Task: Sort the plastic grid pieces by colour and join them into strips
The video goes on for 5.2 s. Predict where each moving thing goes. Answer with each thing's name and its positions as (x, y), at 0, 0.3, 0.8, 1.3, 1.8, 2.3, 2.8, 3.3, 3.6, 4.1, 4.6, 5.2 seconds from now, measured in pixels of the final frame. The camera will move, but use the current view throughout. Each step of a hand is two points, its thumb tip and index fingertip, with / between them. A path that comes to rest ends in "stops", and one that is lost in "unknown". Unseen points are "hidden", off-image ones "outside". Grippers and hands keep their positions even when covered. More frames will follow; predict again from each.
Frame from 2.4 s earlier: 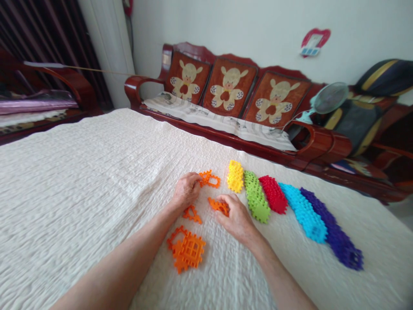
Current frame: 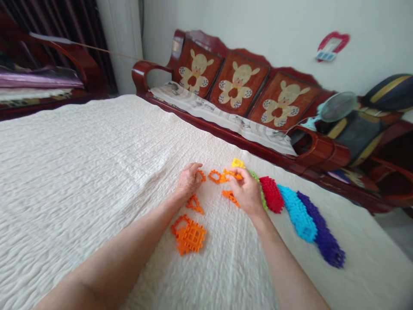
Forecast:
orange triangle piece: (229, 177) (224, 215) (225, 218) (232, 200) (235, 195) (237, 196) (247, 201) (247, 201) (247, 201) (247, 201) hidden hidden
orange triangle piece: (194, 204) (194, 204) (194, 204) (194, 204) (194, 204) (194, 204) (194, 204) (194, 202) (214, 209) (218, 225) (228, 206) (229, 198)
left hand: (195, 174)/(203, 167) (196, 174)/(204, 168) (198, 174)/(204, 170) (199, 174)/(205, 171) (199, 174)/(205, 172) (194, 172)/(200, 166) (188, 167)/(193, 162) (190, 167)/(195, 162) stops
right hand: (231, 177)/(230, 172) (228, 216)/(228, 211) (231, 224)/(218, 209) (232, 208)/(230, 194) (233, 200)/(231, 183) (232, 200)/(226, 193) (226, 201)/(217, 186) (201, 207)/(193, 203) (215, 217)/(212, 205) (226, 233)/(207, 225) (231, 212)/(228, 200) (238, 198)/(236, 187)

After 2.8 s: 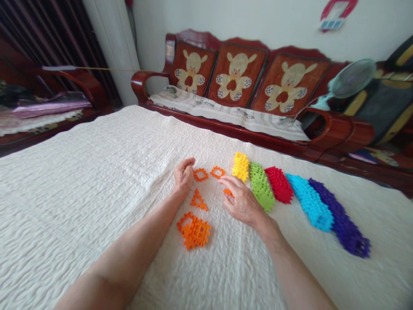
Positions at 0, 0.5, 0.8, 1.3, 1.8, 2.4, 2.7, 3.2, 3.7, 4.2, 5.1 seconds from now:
orange triangle piece: (198, 201) (198, 199) (217, 205) (222, 220) (231, 200) (233, 192) stops
orange square frame piece: (217, 172) (217, 172) (217, 172) (217, 172) (217, 172) (217, 172) (217, 173) (211, 172) (223, 212) (225, 226) (230, 229)
orange square frame piece: (200, 175) (200, 175) (200, 175) (200, 175) (200, 175) (200, 175) (200, 175) (206, 176) (213, 219) (211, 226) (220, 227)
left hand: (189, 167)/(194, 161) (191, 167)/(195, 161) (191, 168)/(196, 162) (191, 168)/(195, 162) (192, 166)/(197, 162) (193, 167)/(197, 162) (195, 169)/(199, 162) (205, 179)/(211, 168) (211, 221)/(227, 210) (208, 225)/(209, 212) (224, 235)/(233, 229)
right hand: (227, 196)/(217, 182) (204, 204)/(195, 201) (218, 213)/(215, 201) (230, 227)/(210, 220) (234, 206)/(229, 194) (240, 191)/(237, 181) (221, 178)/(216, 169) (217, 174)/(214, 170) (225, 222)/(226, 204) (228, 244)/(229, 223) (232, 244)/(229, 225)

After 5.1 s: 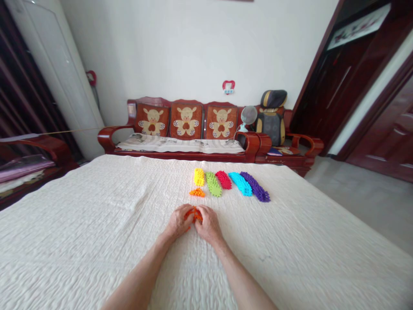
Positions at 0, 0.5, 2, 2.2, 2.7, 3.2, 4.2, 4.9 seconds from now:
orange square frame piece: (197, 214) (205, 211) (205, 212) (206, 208) (205, 207) (203, 203) (197, 191) (195, 194)
left hand: (192, 214)/(197, 209) (183, 204)/(186, 201) (185, 210)/(190, 207) (184, 209)/(189, 206) (179, 204)/(184, 200) (176, 203)/(181, 198) (178, 203)/(182, 200) (174, 202)/(178, 198)
right hand: (198, 218)/(194, 208) (206, 211)/(206, 200) (205, 217)/(202, 203) (206, 214)/(204, 202) (207, 212)/(205, 199) (205, 209)/(204, 198) (199, 198)/(196, 186) (200, 205)/(193, 194)

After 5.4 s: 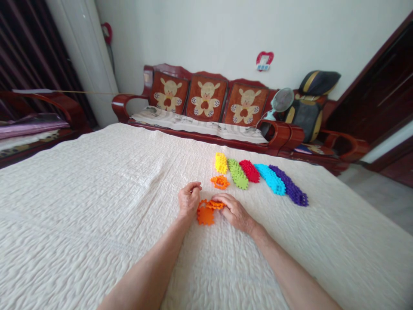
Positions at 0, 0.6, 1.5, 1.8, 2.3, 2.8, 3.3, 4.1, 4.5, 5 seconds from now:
orange square frame piece: (216, 204) (221, 199) (224, 198) (222, 182) (222, 182) (221, 183) (221, 182) (221, 182) hidden hidden
orange square lattice piece: (212, 206) (212, 206) (212, 206) (212, 206) (212, 206) (212, 206) (212, 203) (225, 203) (219, 184) (220, 184)
right hand: (224, 209)/(212, 202) (225, 205)/(216, 196) (226, 204)/(222, 195) (224, 189)/(220, 177) (224, 189)/(221, 177) (226, 193)/(218, 181) (219, 207)/(208, 204) (227, 209)/(219, 197) (220, 191)/(216, 181) (223, 192)/(219, 182)

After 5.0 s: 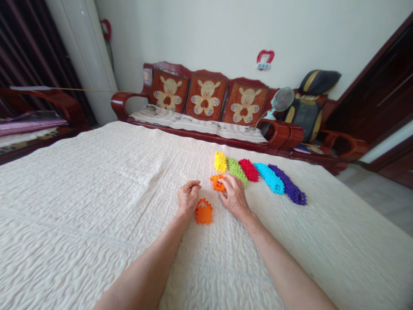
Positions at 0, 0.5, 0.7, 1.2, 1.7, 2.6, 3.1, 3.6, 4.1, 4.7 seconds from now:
solid orange square piece: (204, 214) (204, 214) (203, 215) (219, 185) (218, 185) (220, 184) (220, 184) hidden hidden hidden
orange square frame piece: (203, 205) (203, 205) (203, 205) (203, 205) (203, 205) (206, 204) (210, 205) (216, 188) (219, 186) (219, 185)
right hand: (222, 191)/(218, 181) (209, 226)/(203, 207) (206, 225)/(202, 209) (221, 193)/(220, 181) (221, 191)/(219, 179) (210, 206)/(200, 202) (212, 210)/(203, 196) (214, 194)/(212, 180) (219, 193)/(219, 177) (230, 200)/(234, 184)

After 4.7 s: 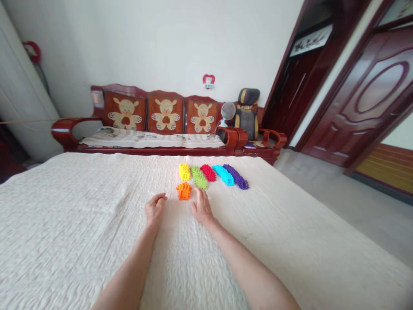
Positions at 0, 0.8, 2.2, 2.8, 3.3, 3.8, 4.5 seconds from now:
orange square frame piece: (185, 192) (185, 192) (185, 192) (185, 192) (185, 192) (184, 190) (179, 203)
left hand: (162, 199)/(165, 195) (170, 213)/(176, 208) (168, 213)/(173, 208) (169, 214)/(174, 209) (179, 201)/(173, 185) (183, 197)/(183, 181) (178, 212)/(180, 191)
right hand: (193, 201)/(194, 187) (197, 216)/(195, 210) (197, 216)/(195, 210) (197, 217)/(194, 210) (187, 203)/(189, 184) (186, 199)/(184, 181) (181, 211)/(181, 192)

